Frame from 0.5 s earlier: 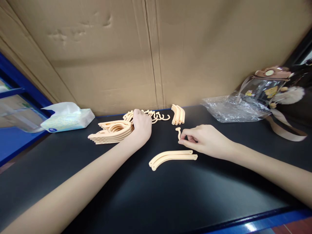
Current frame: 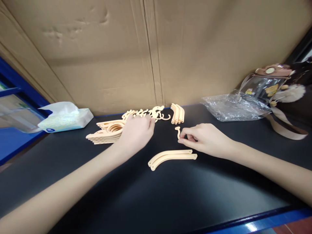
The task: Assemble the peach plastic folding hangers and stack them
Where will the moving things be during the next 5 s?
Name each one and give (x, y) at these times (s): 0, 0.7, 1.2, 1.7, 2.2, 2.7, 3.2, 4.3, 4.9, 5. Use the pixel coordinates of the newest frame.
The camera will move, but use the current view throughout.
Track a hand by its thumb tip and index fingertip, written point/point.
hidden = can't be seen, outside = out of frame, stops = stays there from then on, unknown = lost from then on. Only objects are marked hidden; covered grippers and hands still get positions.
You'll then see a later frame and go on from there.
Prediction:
short notched peach hanger piece: (154, 113) (153, 138) (151, 138) (151, 138) (151, 138) (152, 139) stops
left hand: (153, 119)/(149, 127) (154, 142)/(148, 145) (151, 140)/(147, 141) (152, 139)/(149, 141) (151, 137)/(150, 140) (152, 135)/(151, 137) (143, 120)/(141, 121) (143, 119)/(141, 119) (141, 113)/(141, 115) (144, 111)/(142, 114)
right hand: (181, 140)/(185, 143) (180, 140)/(183, 142) (179, 140)/(183, 143) (181, 136)/(182, 137) (182, 136)/(181, 137) (181, 138)/(181, 137) (184, 134)/(182, 138) stops

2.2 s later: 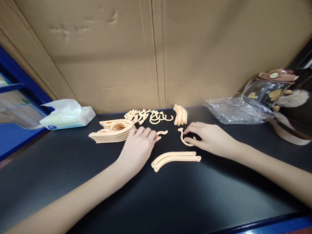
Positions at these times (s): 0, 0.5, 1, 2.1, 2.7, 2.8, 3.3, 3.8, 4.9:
short notched peach hanger piece: hidden hidden hidden hidden (151, 108) (153, 106) (158, 136) (157, 140) (159, 140)
left hand: (156, 137)/(153, 140) (157, 135)/(155, 138) (147, 120)/(145, 121) (147, 119)/(144, 119) (145, 113)/(146, 115) (149, 111)/(146, 114) (152, 142)/(151, 145) (151, 145)/(152, 147) (152, 146)/(161, 143)

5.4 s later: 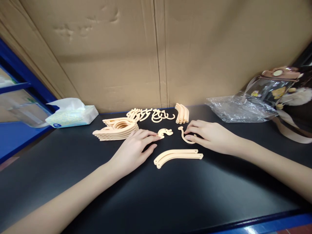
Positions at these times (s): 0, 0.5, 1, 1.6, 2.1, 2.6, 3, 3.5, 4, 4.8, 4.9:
peach hanger hook: (185, 140) (185, 140) (186, 141) (188, 141) (189, 144) (189, 121) (184, 123) (183, 125) stops
long curved peach hanger arm: (179, 156) (179, 156) (179, 156) (179, 156) (179, 156) (185, 163) (185, 171) (184, 173) (171, 163) (151, 148) (144, 150)
left hand: (155, 145)/(162, 139) (156, 145)/(161, 139) (157, 146)/(163, 142) (166, 160)/(164, 161) (168, 165)/(164, 161) (167, 168)/(163, 164) (164, 154)/(162, 158) (163, 164)/(161, 165) (159, 141)/(161, 140) (159, 144)/(156, 155) (159, 144)/(155, 156)
right hand: (188, 136)/(186, 138) (187, 137)/(185, 138) (190, 130)/(187, 133) (190, 131)/(185, 133) (195, 131)/(190, 133) (186, 129)/(185, 132) (182, 134)/(185, 138) (181, 136)/(184, 141) stops

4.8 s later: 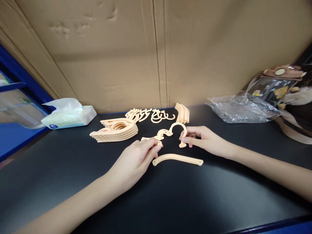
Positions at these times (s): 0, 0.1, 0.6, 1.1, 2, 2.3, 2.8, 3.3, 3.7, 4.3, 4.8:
long curved peach hanger arm: (151, 150) (144, 152) (149, 150) (153, 150) (154, 148) (154, 146) stops
left hand: (159, 146)/(156, 157) (159, 147)/(155, 159) (168, 152)/(161, 160) (168, 155)/(171, 151) (169, 153)/(178, 144) (169, 150)/(177, 144) (169, 150)/(176, 145) (169, 150)/(177, 144) (168, 151)/(176, 144) (168, 150)/(177, 145) (166, 147)/(171, 145)
right hand: (182, 140)/(184, 144) (181, 140)/(184, 143) (180, 140)/(183, 134) (181, 141)/(180, 131) (180, 139)/(170, 127) (178, 139)/(169, 127) (177, 138)/(170, 125) (177, 137)/(171, 124) (176, 138)/(173, 128) (176, 138)/(177, 131) (176, 137)/(177, 130)

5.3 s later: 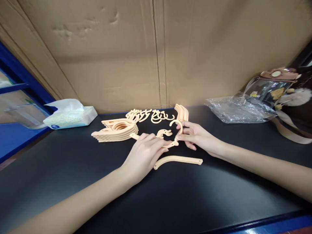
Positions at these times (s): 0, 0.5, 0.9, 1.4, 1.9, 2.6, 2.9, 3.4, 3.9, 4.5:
peach hanger hook: (181, 127) (181, 127) (182, 126) (184, 127) (165, 118) (159, 127) (161, 131) (163, 131) (164, 131) (166, 130)
long curved peach hanger arm: (153, 145) (153, 145) (152, 144) (149, 144) (145, 153) (143, 163) (141, 165) (142, 167) (142, 170) (145, 167)
long curved peach hanger arm: (177, 159) (177, 159) (177, 159) (177, 159) (177, 159) (181, 149) (183, 150) (182, 152) (182, 153) (182, 155)
left hand: (167, 148)/(171, 146) (167, 147)/(171, 145) (165, 146)/(170, 141) (168, 145)/(166, 146) (165, 144)/(163, 140) (162, 141)/(163, 144) (162, 142)/(165, 145) (165, 144)/(167, 145) (166, 147)/(165, 149) (168, 149)/(165, 152)
right hand: (175, 138)/(179, 131) (175, 138)/(180, 131) (174, 138)/(181, 133) (174, 139)/(178, 135) (174, 165)/(170, 155) (177, 147)/(178, 150) (174, 154)/(181, 154) (174, 157)/(181, 153) (174, 157)/(180, 153) (174, 160)/(177, 154)

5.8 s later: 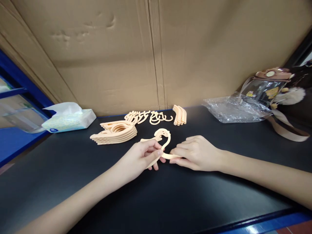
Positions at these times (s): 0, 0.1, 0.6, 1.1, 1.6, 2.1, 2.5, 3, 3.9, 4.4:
peach hanger hook: (168, 135) (169, 135) (172, 142) (173, 143) (172, 142) (170, 138) (173, 132) (178, 133) (177, 125) (179, 127)
long curved peach hanger arm: (149, 165) (136, 164) (134, 159) (135, 159) (135, 160) (136, 158) (165, 161) (172, 156) (179, 153) (179, 155)
long curved peach hanger arm: (181, 156) (181, 154) (182, 148) (179, 146) (176, 141) (175, 136) (178, 129) (184, 131) (184, 123) (186, 124)
left hand: (166, 151)/(164, 157) (165, 152)/(163, 157) (169, 164)/(156, 163) (169, 163)/(156, 164) (166, 160)/(156, 165) (169, 163)/(158, 163) (167, 164)/(159, 164) (165, 157)/(168, 153) (156, 144)/(159, 141) (154, 144)/(154, 145)
right hand: (172, 160)/(176, 157) (172, 161)/(177, 155) (170, 164)/(175, 140) (172, 159)/(168, 136) (173, 151)/(168, 138) (173, 155)/(170, 148) (181, 136)/(180, 137) (187, 133)/(183, 134) (176, 155)/(179, 158) (177, 156)/(180, 159)

